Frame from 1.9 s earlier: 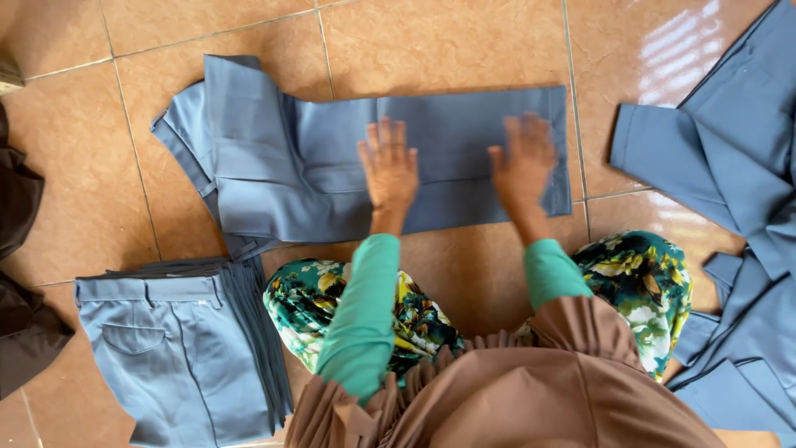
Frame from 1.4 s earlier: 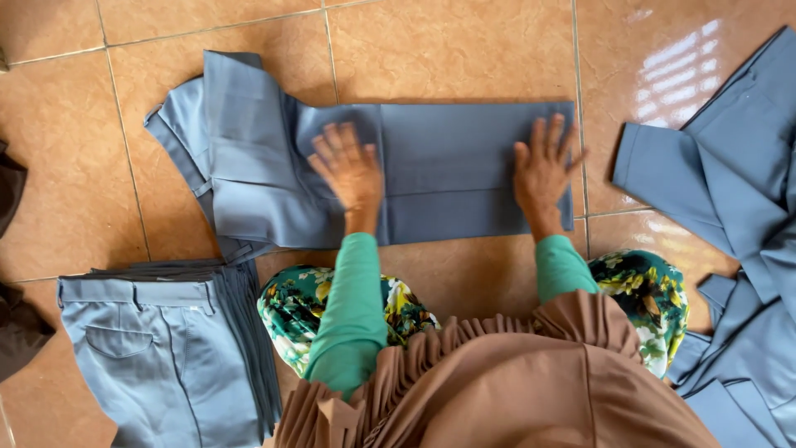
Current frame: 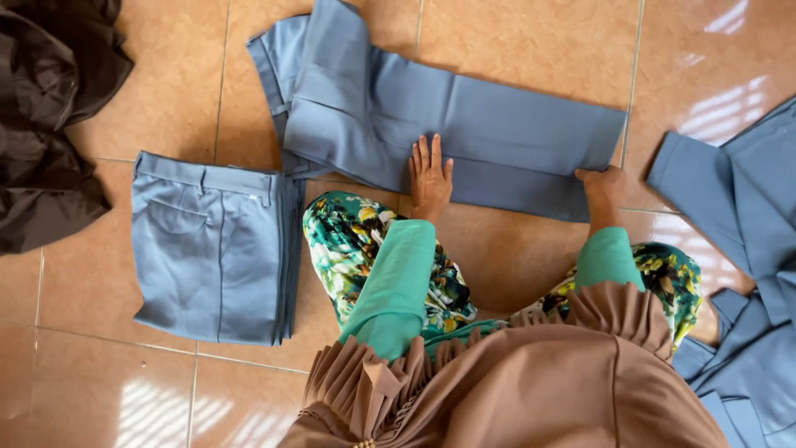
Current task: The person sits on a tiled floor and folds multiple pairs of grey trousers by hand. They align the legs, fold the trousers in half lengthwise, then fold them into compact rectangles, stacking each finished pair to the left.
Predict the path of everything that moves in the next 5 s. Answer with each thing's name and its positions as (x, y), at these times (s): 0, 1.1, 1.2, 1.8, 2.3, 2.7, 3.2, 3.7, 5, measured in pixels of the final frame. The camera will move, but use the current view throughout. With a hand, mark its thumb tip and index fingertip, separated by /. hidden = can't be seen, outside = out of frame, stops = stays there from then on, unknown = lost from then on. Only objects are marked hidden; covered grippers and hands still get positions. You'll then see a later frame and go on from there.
grey-blue trousers: (423, 124) (463, 126) (467, 132) (472, 133) (468, 135) (471, 130) (460, 135) (510, 153) (495, 141)
left hand: (450, 158)/(436, 134) (535, 161)/(547, 155) (468, 128)/(475, 142) (513, 174)/(517, 145) (526, 147)/(525, 118) (522, 138)/(523, 111) (484, 189)/(474, 162) (523, 238)/(512, 203) (430, 164)/(419, 162)
right hand: (572, 169)/(599, 166) (574, 116)/(597, 93) (504, 131)/(528, 111) (518, 155)/(529, 133) (557, 144)/(580, 119) (639, 150)/(661, 130) (619, 188)/(642, 182) (692, 152)/(698, 143) (527, 187)/(534, 159)

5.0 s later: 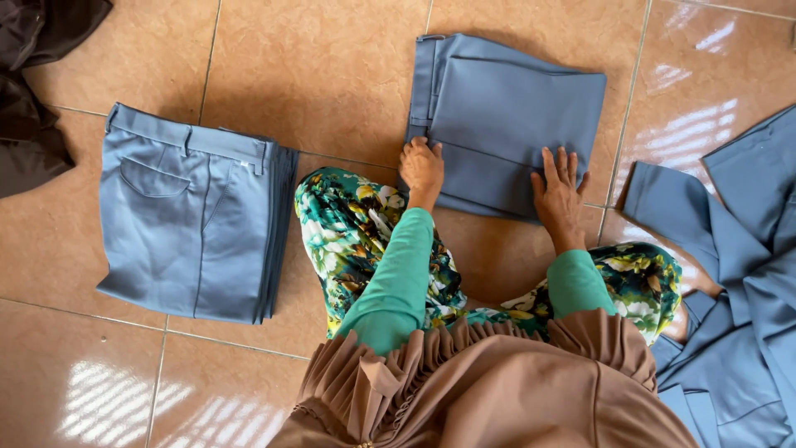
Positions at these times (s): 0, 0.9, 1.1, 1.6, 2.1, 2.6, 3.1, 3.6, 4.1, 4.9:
grey-blue trousers: (507, 127) (499, 128) (498, 131) (499, 131) (499, 133) (496, 132) (502, 138) (523, 138) (440, 162) (510, 113)
left hand: (437, 146)/(425, 142) (465, 151)/(451, 127) (455, 130)/(434, 107) (458, 93)/(446, 62) (471, 80)/(471, 50) (449, 128)/(445, 104) (427, 166)/(396, 144) (475, 161)/(437, 153) (439, 131)/(390, 129) (428, 144)/(413, 150)
right hand: (536, 175)/(546, 148) (527, 171)/(541, 148) (549, 150)/(572, 132) (568, 99)/(594, 78) (570, 84)/(592, 62) (554, 141)/(568, 120) (530, 174)/(544, 150) (516, 237)/(543, 182) (495, 208)/(493, 206) (551, 192)/(556, 179)

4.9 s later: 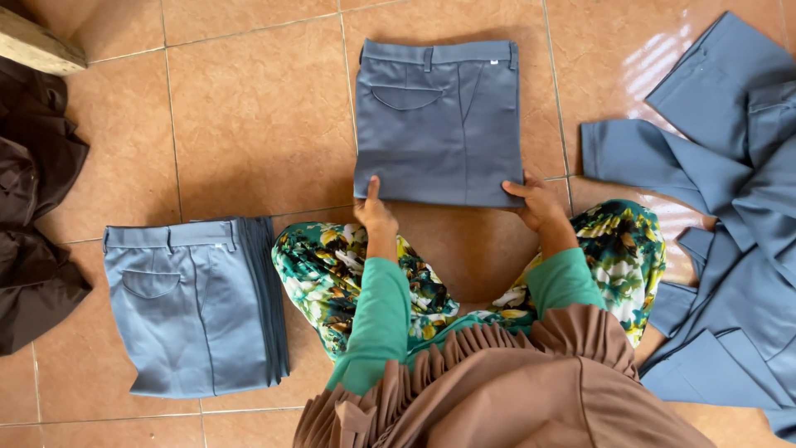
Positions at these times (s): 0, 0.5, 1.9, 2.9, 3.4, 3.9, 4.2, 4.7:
grey-blue trousers: (438, 124) (443, 144) (446, 153) (464, 144) (456, 139) (197, 231) (186, 307) (199, 301)
left hand: (377, 176)/(369, 184) (460, 198)/(453, 176) (369, 145)/(364, 145) (407, 149)/(387, 155) (391, 141)/(380, 139) (126, 235)/(92, 264) (129, 318)/(119, 331) (134, 317)/(84, 314)
right hand: (498, 182)/(502, 168) (474, 175)/(482, 150) (512, 89)/(525, 95) (515, 138)/(531, 139) (483, 128)/(494, 119) (236, 229)/(238, 194) (221, 317)/(231, 286) (245, 289)/(250, 263)

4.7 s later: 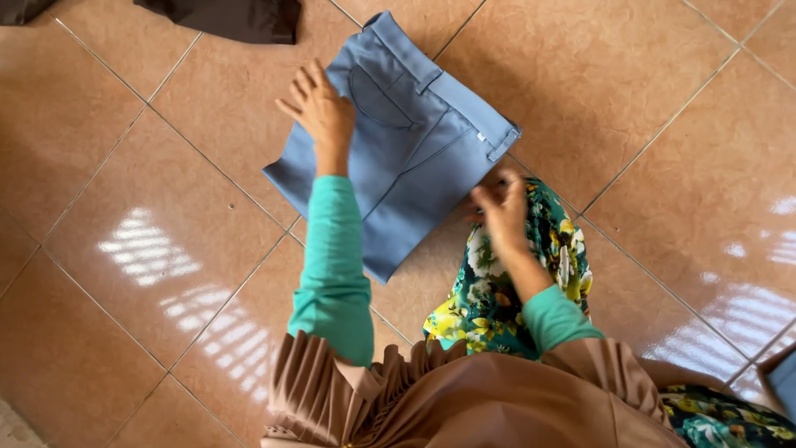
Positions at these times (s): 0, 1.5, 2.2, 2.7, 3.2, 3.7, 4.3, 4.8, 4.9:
grey-blue trousers: (392, 143) (425, 140) stops
left hand: (340, 104)/(315, 62) (561, 147)/(557, 114) (698, 231)/(706, 201) outside outside outside outside outside outside
right hand: (479, 186)/(498, 168) (570, 142)/(596, 117) (725, 245)/(758, 234) outside outside outside outside outside outside

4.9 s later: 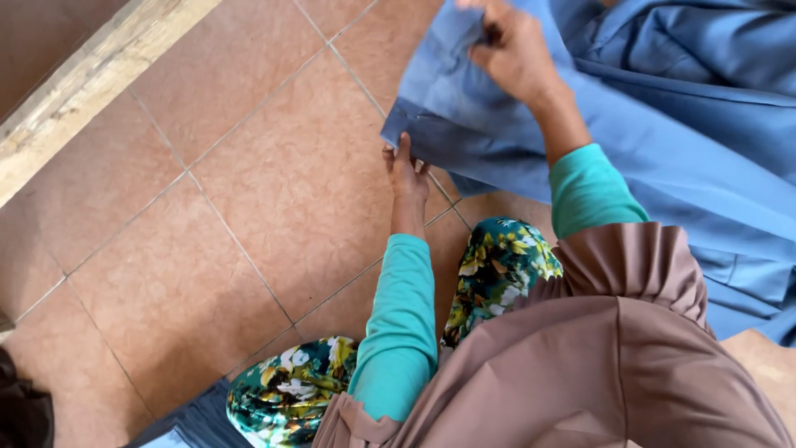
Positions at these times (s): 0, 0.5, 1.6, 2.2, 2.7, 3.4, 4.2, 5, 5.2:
grey-blue trousers: (609, 143) (581, 147) (401, 203) (350, 234) (283, 273) (252, 285) (175, 288) (243, 277) (222, 286)
left hand: (407, 136)/(400, 139) (397, 158)/(407, 154) (245, 300)/(247, 309) (303, 268)/(325, 277) (246, 325)/(282, 321) (249, 301)/(277, 290) (172, 297)/(207, 297) (304, 253)/(285, 238) (316, 242)/(292, 227)
right hand: (481, 53)/(472, 19) (429, 151)/(417, 126) (355, 277)/(320, 267) (351, 277)/(332, 261) (355, 272)/(340, 262) (392, 250)/(378, 244) (396, 182)/(379, 186) (414, 197)/(434, 176) (394, 217)/(388, 210)

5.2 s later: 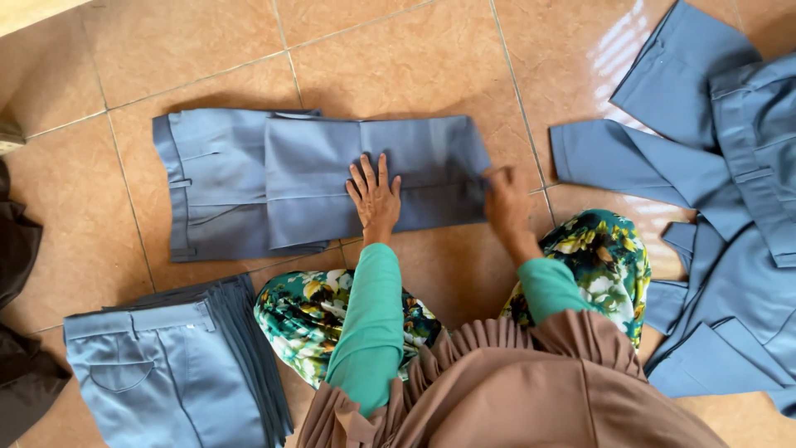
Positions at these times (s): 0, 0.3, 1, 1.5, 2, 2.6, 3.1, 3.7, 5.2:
grey-blue trousers: (330, 178) (337, 178) (348, 175) (349, 177) (352, 177) (349, 179) (348, 181) (353, 178) (364, 178)
left hand: (396, 178)/(381, 154) (395, 175)/(376, 152) (424, 155)/(425, 131) (436, 176)/(427, 152) (370, 184)/(350, 167) (374, 173)/(352, 157) (371, 168)/(355, 149) (402, 174)/(387, 153) (377, 195)/(368, 195)
right hand: (488, 182)/(487, 173) (501, 177)/(506, 165) (474, 165)/(483, 140) (455, 171)/(457, 148) (468, 150)/(466, 126) (495, 145)/(504, 122) (495, 144)/(499, 122) (503, 149)/(524, 122) (425, 185)/(432, 165)

